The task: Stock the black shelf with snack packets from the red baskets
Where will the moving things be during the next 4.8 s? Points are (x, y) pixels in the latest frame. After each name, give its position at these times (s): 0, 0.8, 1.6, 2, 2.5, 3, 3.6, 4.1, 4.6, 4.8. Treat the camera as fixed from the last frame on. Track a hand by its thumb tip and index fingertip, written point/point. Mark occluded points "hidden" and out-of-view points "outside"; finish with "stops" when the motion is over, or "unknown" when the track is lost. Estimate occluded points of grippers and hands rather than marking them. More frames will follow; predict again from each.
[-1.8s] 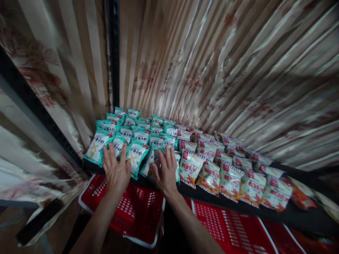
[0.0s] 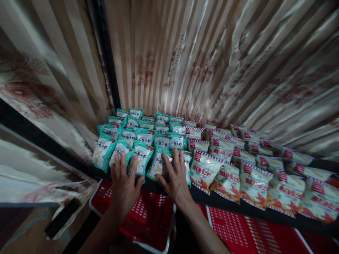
left hand: (139, 174)/(136, 157) (145, 173)/(138, 156) (144, 170)/(138, 155) (145, 170)/(137, 155) (144, 170)/(137, 155) (150, 172)/(146, 156) (146, 168)/(144, 153) (146, 167)/(145, 153) (145, 169)/(142, 154) (139, 168)/(134, 154)
right hand: (161, 173)/(164, 154) (160, 172)/(162, 156) (160, 171)/(162, 153) (160, 172)/(163, 154) (159, 172)/(164, 154) (161, 174)/(166, 156) (173, 190)/(179, 173) (164, 177)/(172, 164) stops

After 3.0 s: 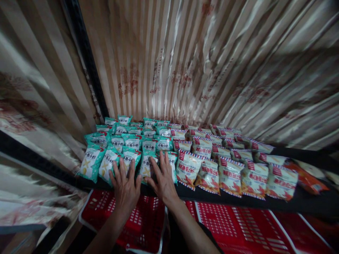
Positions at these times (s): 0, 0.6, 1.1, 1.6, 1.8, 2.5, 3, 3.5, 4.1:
left hand: (138, 175)/(134, 161) (135, 171)/(132, 158) (135, 171)/(132, 157) (133, 173)/(129, 158) (127, 173)/(121, 160) (129, 174)/(128, 161) (147, 179)/(151, 167) (148, 180)/(147, 167) (147, 180)/(147, 166)
right hand: (148, 176)/(152, 158) (161, 190)/(164, 173) (152, 179)/(159, 165) (150, 177)/(159, 164) (151, 177)/(159, 165) (151, 177)/(159, 164) (154, 178)/(160, 166) (132, 151)/(130, 140) (128, 140)/(129, 131)

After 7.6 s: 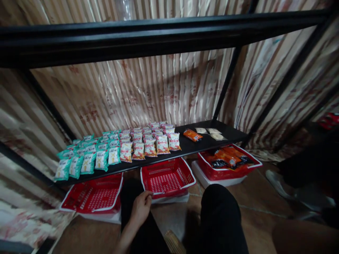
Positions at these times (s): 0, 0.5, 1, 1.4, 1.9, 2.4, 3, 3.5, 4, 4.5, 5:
left hand: (149, 197)/(154, 195) (143, 177)/(147, 175) (136, 151)/(135, 145) (134, 153)/(127, 147) (135, 152)/(126, 147) (134, 152)/(127, 147) (110, 158)/(100, 163) (110, 157)/(100, 162) (112, 156)/(101, 160) (134, 152)/(136, 150) (144, 157)/(144, 155)

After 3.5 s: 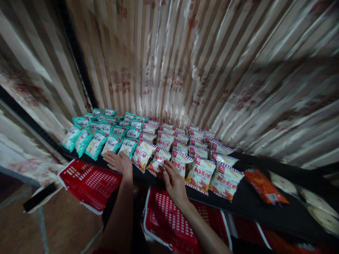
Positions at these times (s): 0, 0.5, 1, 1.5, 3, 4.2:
cream and red snack packet with striped edges: (158, 162) (157, 161) (159, 159) (157, 160) (160, 155) (160, 161)
left hand: (120, 153)/(107, 152) (122, 152)/(108, 150) (153, 168)/(157, 164) (163, 178)/(164, 173) (165, 157)/(171, 152) (160, 133)/(163, 133)
right hand: (165, 172)/(161, 166) (162, 177)/(158, 166) (162, 173)/(160, 161) (166, 163)/(161, 157) (170, 136)/(168, 131) (167, 133)/(165, 134)

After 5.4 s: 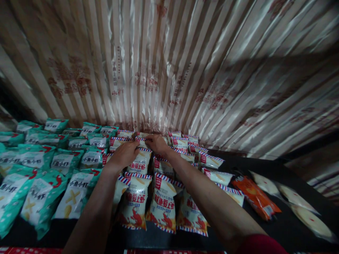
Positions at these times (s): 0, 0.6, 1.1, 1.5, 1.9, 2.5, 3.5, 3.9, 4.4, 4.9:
left hand: (138, 150)/(141, 148) (137, 148)/(139, 146) (137, 149)/(138, 151) (137, 148)/(139, 150) (137, 149)/(139, 151) (137, 149)/(139, 150) (138, 150)/(140, 149) (156, 157)/(158, 153) (190, 193)/(185, 173) (180, 179)/(172, 161)
right hand: (147, 142)/(145, 141) (144, 139)/(143, 140) (145, 138)/(143, 138) (151, 137)/(150, 137) (146, 137)/(148, 136) (142, 137)/(142, 136) (153, 134)/(152, 137) (166, 140)/(162, 141) (162, 145)/(161, 146) (162, 144)/(162, 146)

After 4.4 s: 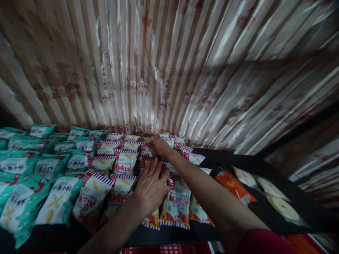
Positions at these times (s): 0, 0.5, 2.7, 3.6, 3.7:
left hand: (170, 188)/(167, 170) (162, 175)/(157, 160) (159, 171)/(156, 160) stops

